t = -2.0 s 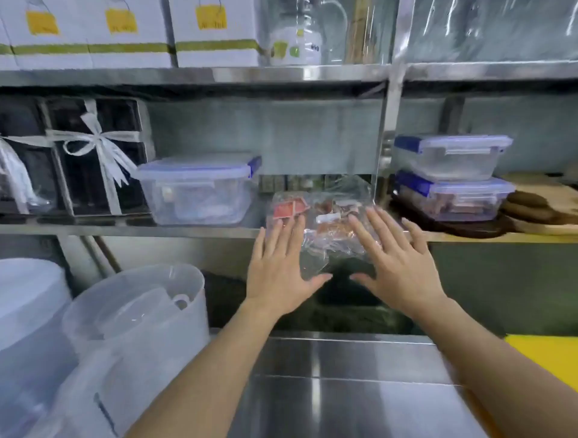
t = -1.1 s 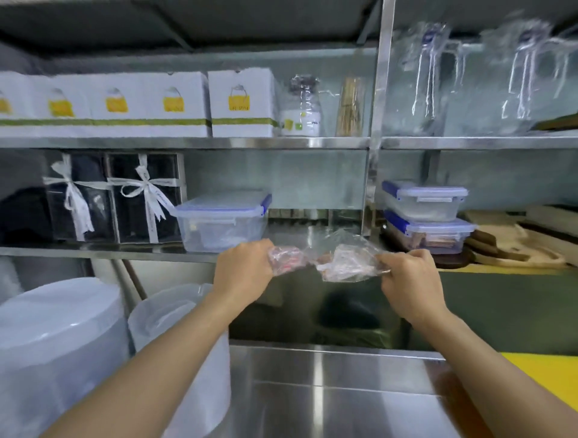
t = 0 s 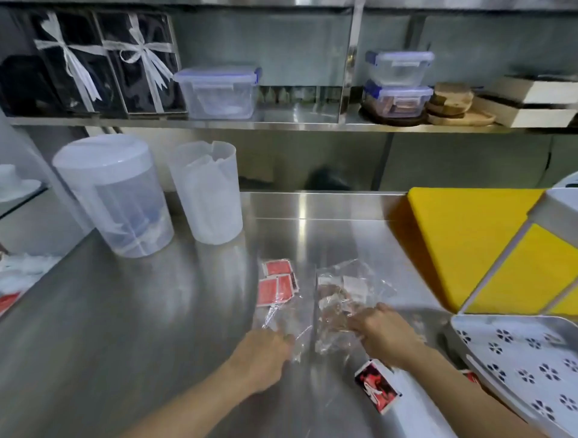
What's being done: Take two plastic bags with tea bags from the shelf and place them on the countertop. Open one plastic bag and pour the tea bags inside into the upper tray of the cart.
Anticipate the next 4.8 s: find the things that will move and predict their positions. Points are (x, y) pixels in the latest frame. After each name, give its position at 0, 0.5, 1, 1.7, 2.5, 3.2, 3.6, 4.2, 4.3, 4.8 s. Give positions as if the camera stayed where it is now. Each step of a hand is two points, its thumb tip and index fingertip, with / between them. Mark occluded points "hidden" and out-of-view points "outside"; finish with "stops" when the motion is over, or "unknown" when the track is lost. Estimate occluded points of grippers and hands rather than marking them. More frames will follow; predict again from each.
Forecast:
clear plastic bag: (348, 298) (351, 300) (354, 300) (336, 308) (335, 229) (340, 202) (351, 225) (349, 244) (343, 243) (329, 246)
clear plastic bag: (282, 303) (277, 337) stops
bunch of brown and white tea bags: (340, 296) (342, 302) (345, 301) (341, 322) (329, 273) (378, 290) (392, 305) (415, 276) (408, 287) (385, 286)
bunch of red tea bags: (277, 283) (279, 296) stops
left hand: (272, 351)/(283, 339) (343, 368)/(337, 319) (327, 326)/(332, 325) (340, 305)/(328, 295) (330, 137)/(339, 157) (423, 216)/(433, 215) (383, 165)/(384, 178) (317, 174)/(313, 174) (303, 179)/(301, 179) (324, 199)/(329, 177)
right hand: (375, 337)/(357, 335) (371, 356)/(352, 335) (355, 324)/(383, 296) (335, 290)/(347, 292) (356, 255)/(366, 223) (430, 203)/(408, 181) (419, 263)/(422, 268) (444, 200)/(440, 201) (438, 181)/(434, 184) (410, 183)/(405, 189)

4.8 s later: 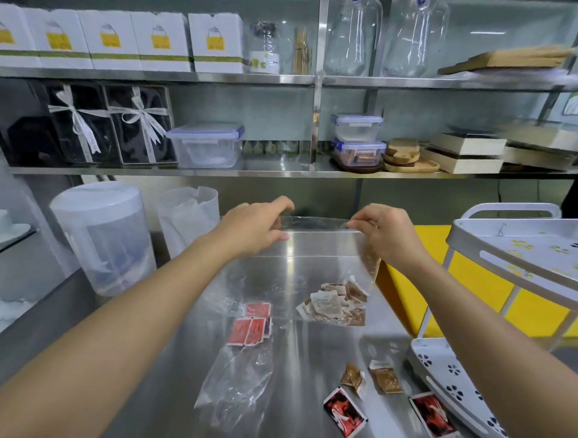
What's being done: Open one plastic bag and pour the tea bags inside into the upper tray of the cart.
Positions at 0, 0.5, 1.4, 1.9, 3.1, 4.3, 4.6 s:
clear plastic bag: (289, 271) (293, 272) (328, 193) (518, 130) outside outside outside
bunch of brown and white tea bags: (336, 304) (324, 320) (360, 260) outside outside outside outside
left hand: (285, 232)/(289, 214) (299, 222)/(307, 226) (366, 116)/(379, 125) outside/(552, 8) outside outside outside
right hand: (350, 217)/(349, 223) (373, 233)/(373, 239) (417, 242)/(413, 241) outside outside outside outside

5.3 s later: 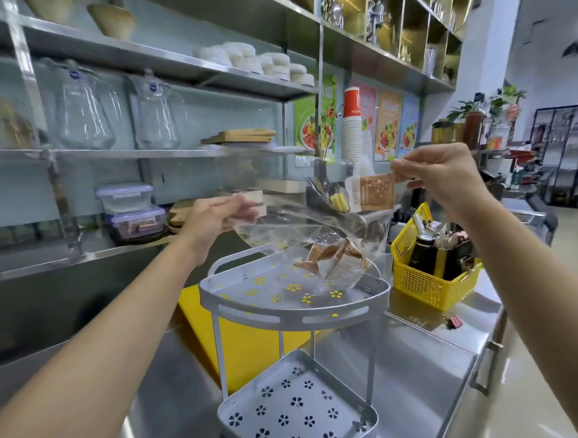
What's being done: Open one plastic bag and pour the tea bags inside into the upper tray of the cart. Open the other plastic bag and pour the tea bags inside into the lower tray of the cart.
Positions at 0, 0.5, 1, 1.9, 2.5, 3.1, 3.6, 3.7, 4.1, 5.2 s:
clear plastic bag: (312, 221) (318, 222) (331, 232) (301, 161) (276, 138) outside hidden hidden hidden hidden
bunch of brown and white tea bags: (336, 259) (345, 258) (354, 268) (314, 279) (314, 279) hidden hidden hidden hidden hidden
left hand: (245, 196)/(257, 206) (268, 245)/(271, 221) (269, 244)/(270, 247) (237, 182)/(236, 181) (200, 144)/(202, 153) outside unknown
right hand: (390, 160)/(389, 165) (397, 168)/(395, 180) (394, 237)/(386, 238) (375, 116)/(374, 125) (343, 130)/(352, 139) (61, 277)/(86, 295) outside outside outside outside

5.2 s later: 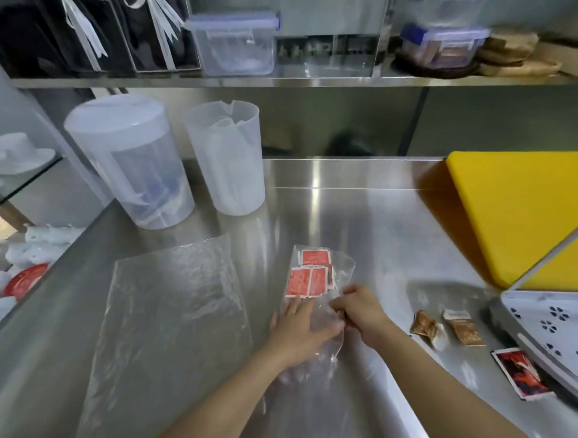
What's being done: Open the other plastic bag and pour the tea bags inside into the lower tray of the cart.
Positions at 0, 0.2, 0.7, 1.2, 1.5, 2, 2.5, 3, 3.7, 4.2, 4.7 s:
clear plastic bag: (316, 303) (315, 299) (316, 312) (343, 278) (332, 256) (305, 232) (293, 257) (288, 196) (292, 223) (348, 151) outside
bunch of red tea bags: (310, 275) (308, 270) (306, 274) (334, 244) (332, 276) (336, 305) (336, 294) (379, 256) (350, 268) (400, 221) outside
left hand: (345, 323)/(319, 289) (351, 320)/(325, 267) (301, 319)/(305, 297) (413, 322)/(331, 208) (315, 226)/(328, 236) (290, 119)/(205, 94) (331, 189)/(319, 192) (297, 76)/(286, 77) (310, 125)/(300, 129) (377, 33)/(365, 45) outside
right hand: (333, 307)/(338, 302) (322, 275)/(328, 278) (324, 295)/(332, 302) (355, 223)/(353, 213) (363, 176)/(354, 186) (364, 231)/(352, 241) (391, 242)/(387, 242) (476, 134)/(464, 134) (444, 166)/(432, 176) (551, 115)/(538, 129) unknown

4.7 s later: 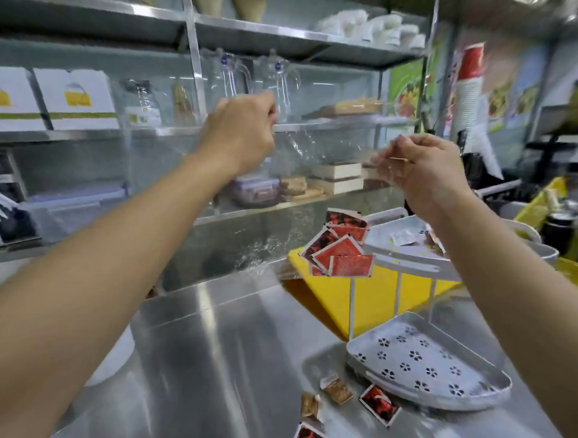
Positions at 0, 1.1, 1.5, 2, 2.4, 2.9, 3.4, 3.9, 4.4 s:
clear plastic bag: (262, 199) (471, 263) (492, 332) (440, 357) (432, 370) (440, 361) (445, 352) (443, 351) (447, 357)
bunch of red tea bags: (338, 247) (540, 270) (503, 342) (471, 352) (464, 365) (461, 360) (457, 349) (460, 361) (454, 361)
left hand: (270, 107)/(269, 117) (540, 151)/(529, 168) (498, 281)/(500, 288) (414, 350)/(394, 304) (379, 348)/(357, 314) (401, 391)/(409, 384) (436, 367)/(420, 364) (402, 322)/(406, 327) (404, 338)/(403, 346)
right hand: (396, 137)/(393, 143) outside (527, 361)/(536, 364) (508, 348)/(506, 354) (495, 342)/(492, 346) (492, 336)/(490, 338) (481, 340)/(479, 341) (471, 340)/(474, 341) (471, 340)/(465, 339)

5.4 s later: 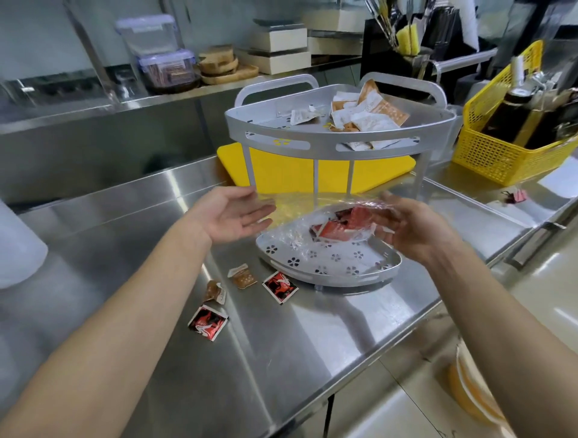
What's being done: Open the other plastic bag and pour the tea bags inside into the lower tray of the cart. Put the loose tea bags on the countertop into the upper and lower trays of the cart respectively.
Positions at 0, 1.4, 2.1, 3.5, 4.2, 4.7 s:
clear plastic bag: (316, 221) (326, 216) (306, 242) outside outside outside
bunch of red tea bags: (345, 226) (342, 244) (327, 255) stops
left hand: (258, 192)/(263, 196) (253, 183)/(265, 182) (223, 197)/(236, 209) outside outside (179, 325)/(173, 308)
right hand: (376, 196)/(376, 197) (385, 188)/(390, 190) (399, 198)/(380, 211) (33, 406)/(33, 413) (131, 338)/(142, 335) (204, 345)/(218, 334)

